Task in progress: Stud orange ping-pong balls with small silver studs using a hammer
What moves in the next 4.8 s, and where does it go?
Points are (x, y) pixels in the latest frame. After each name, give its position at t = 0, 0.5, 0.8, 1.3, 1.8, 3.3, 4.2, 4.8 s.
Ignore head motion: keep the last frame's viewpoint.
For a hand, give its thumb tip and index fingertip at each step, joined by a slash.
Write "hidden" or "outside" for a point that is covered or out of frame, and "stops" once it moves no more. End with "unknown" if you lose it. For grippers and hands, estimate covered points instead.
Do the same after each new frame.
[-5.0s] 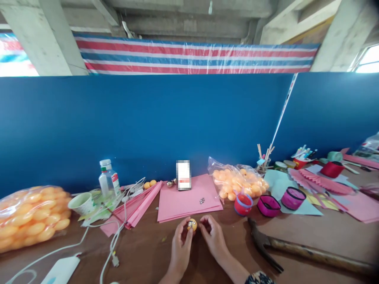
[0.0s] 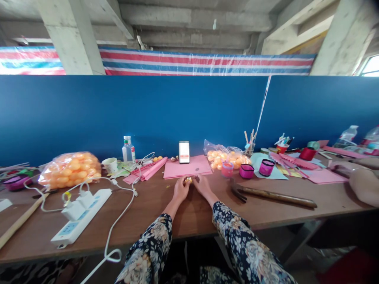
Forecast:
orange ping-pong ball with silver studs: (188, 181) (188, 180) (189, 181) (189, 180) (189, 180) (184, 173) stops
right hand: (195, 179)/(194, 179) (195, 179)/(194, 179) (195, 179)/(193, 179) (195, 180)/(193, 180) (195, 180)/(193, 180) (189, 173)/(189, 175) stops

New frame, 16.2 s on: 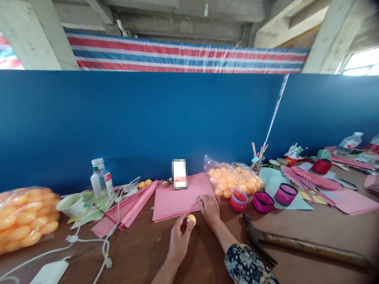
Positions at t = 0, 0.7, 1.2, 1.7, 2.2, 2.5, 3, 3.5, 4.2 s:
orange ping-pong ball with silver studs: (191, 220) (182, 209) (180, 208) (180, 207) (183, 209) stops
left hand: (192, 221)/(189, 211) (184, 214)/(182, 202) (179, 209)/(179, 201) (179, 209)/(179, 200) (184, 213)/(182, 204) stops
right hand: (202, 200)/(199, 201) (195, 204)/(193, 205) (192, 207)/(189, 205) (192, 208)/(190, 207) (192, 207)/(190, 207) (191, 207)/(190, 207) (190, 208)/(189, 209) stops

